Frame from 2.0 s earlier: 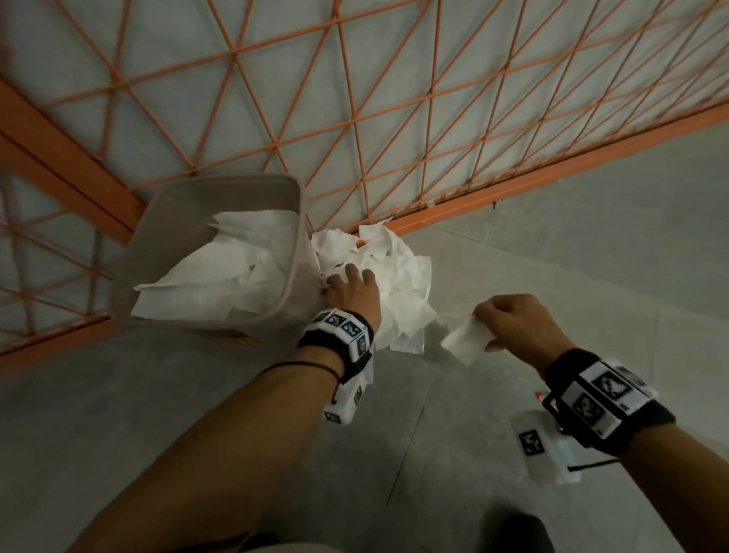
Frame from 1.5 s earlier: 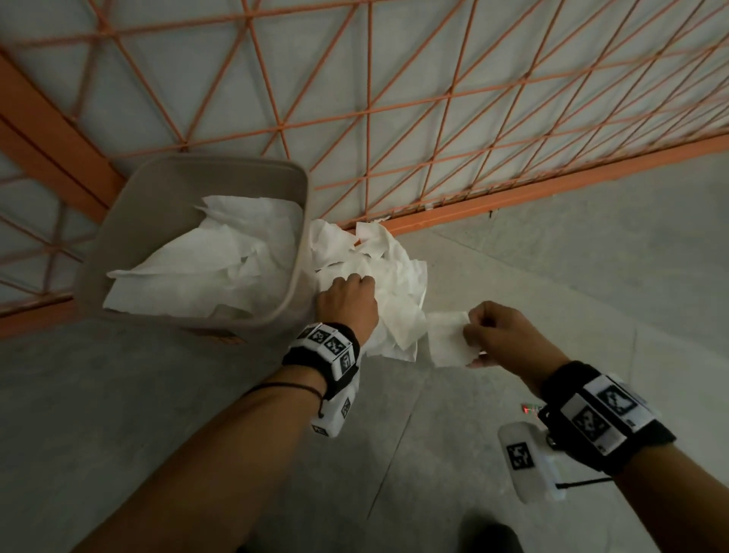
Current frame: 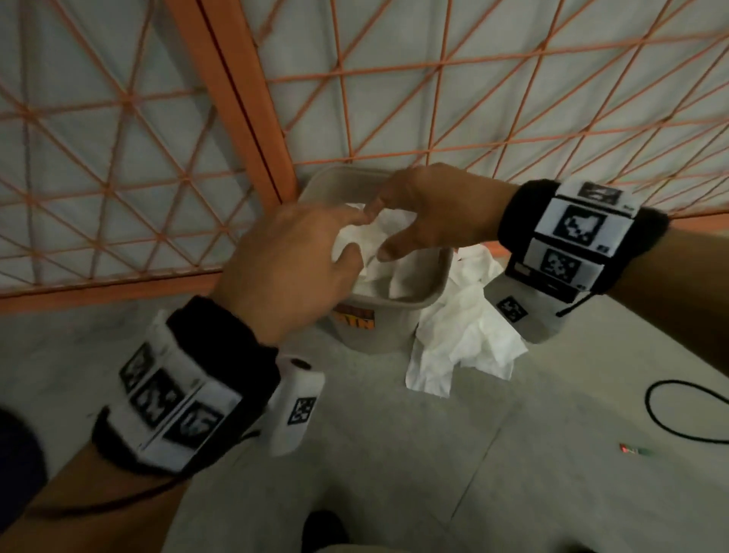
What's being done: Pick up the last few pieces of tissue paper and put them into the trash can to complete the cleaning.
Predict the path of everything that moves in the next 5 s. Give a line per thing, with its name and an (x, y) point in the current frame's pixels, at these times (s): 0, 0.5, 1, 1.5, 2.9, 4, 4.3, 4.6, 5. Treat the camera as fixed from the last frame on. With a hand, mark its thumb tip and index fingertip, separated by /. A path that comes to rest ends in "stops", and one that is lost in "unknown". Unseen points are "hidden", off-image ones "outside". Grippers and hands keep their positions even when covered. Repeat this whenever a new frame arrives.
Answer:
white tissue sheet: hidden hidden (461, 319) (462, 357) (379, 250) hidden hidden hidden hidden
white tissue piece: hidden hidden hidden hidden (453, 362) (344, 229) (407, 258) stops
flat white tissue sheet: hidden hidden hidden hidden hidden (523, 326) (486, 216) (350, 199) (348, 251)
left hand: (358, 240)/(369, 208) (481, 356)/(480, 330) (473, 338)/(476, 335) (424, 353)/(436, 345) (465, 378)/(474, 351) (361, 231)/(347, 217) (399, 255)/(405, 256) (387, 280)/(391, 294) (443, 416)/(459, 408)
right hand: (375, 253)/(366, 221) (525, 329)/(526, 315) (487, 342)/(497, 311) (525, 319)/(506, 320) (539, 261)/(526, 241) (549, 316)/(545, 320) (550, 224)/(538, 219) (417, 196)/(395, 198) (441, 207)/(406, 200)

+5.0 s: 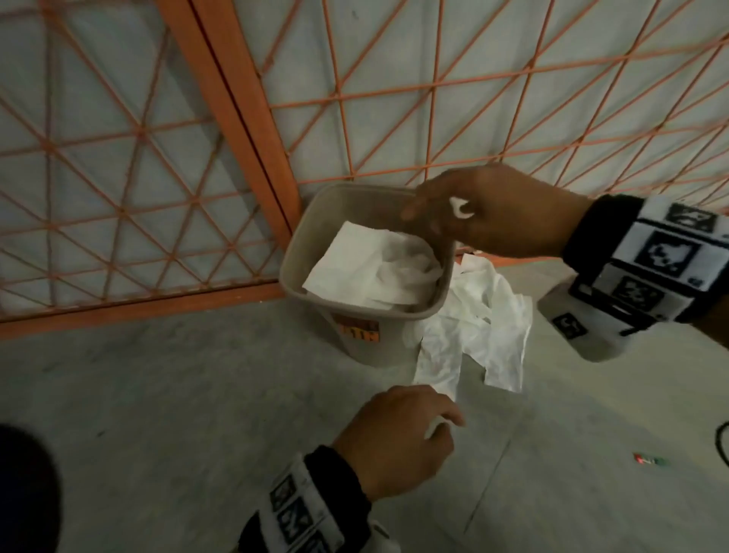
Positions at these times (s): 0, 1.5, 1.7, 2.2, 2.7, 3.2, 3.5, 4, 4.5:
long white tissue strip: (439, 359) (476, 379) (472, 378) (370, 269) (379, 267) stops
white tissue strip: (508, 348) (531, 354) (560, 335) (393, 214) hidden hidden hidden hidden hidden
large crumpled white tissue: (455, 269) (455, 269) (455, 269) (455, 269) (455, 269) (455, 269) (440, 263) (463, 278) (488, 370)
narrow white tissue piece: hidden (518, 305) (518, 305) (518, 305) (518, 305) (518, 305) (515, 298) (518, 311) (538, 342)
left hand: (450, 426)/(466, 418) (458, 378)/(462, 383) (450, 351)/(450, 352) (347, 242)/(347, 245) (420, 356)/(435, 345) (484, 323)/(492, 295) (469, 293)/(459, 261) (481, 288)/(480, 279) (491, 386)/(500, 384)
right hand: (439, 221)/(405, 215) (557, 348)/(541, 343) (575, 317)/(563, 316) (423, 203)/(405, 197) (463, 222)/(433, 213) (522, 329)/(512, 312) (526, 339)/(519, 331) (526, 335)/(511, 324) (543, 339)/(527, 341)

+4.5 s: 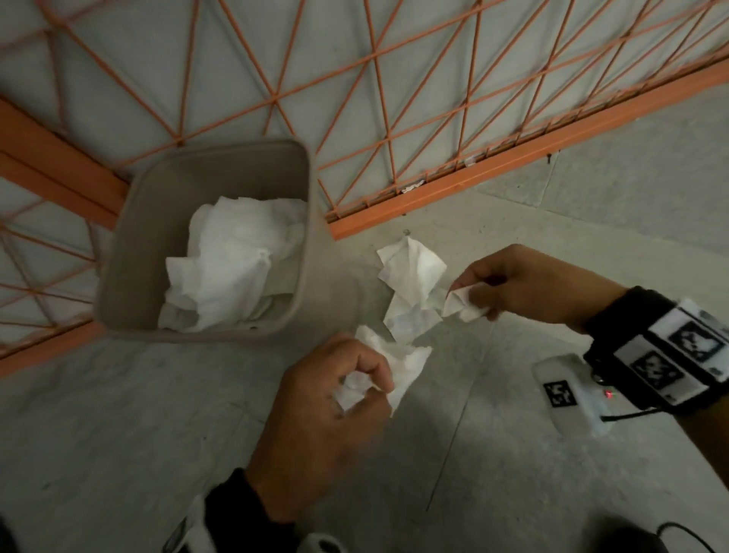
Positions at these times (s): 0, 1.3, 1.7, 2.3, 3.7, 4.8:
large crumpled white tissue: (385, 367) (262, 261) (126, 292) (195, 267) stops
narrow white tissue piece: (462, 302) (245, 237) hidden hidden hidden hidden
folded white tissue: (411, 269) (411, 269) (411, 269) (434, 269) (167, 236) hidden
small flat white tissue: (410, 319) (410, 319) (410, 319) (410, 319) (282, 483) (211, 251)
left hand: (382, 395)/(385, 396) (262, 282)/(263, 300) (17, 298)/(39, 278) (425, 366)/(451, 361) (270, 498)/(281, 471) (197, 254)/(237, 224)
right hand: (470, 295)/(451, 302) (413, 252)/(397, 243) (415, 273)/(425, 242) (454, 269)/(466, 269) (189, 203)/(186, 200) (500, 293)/(464, 232)

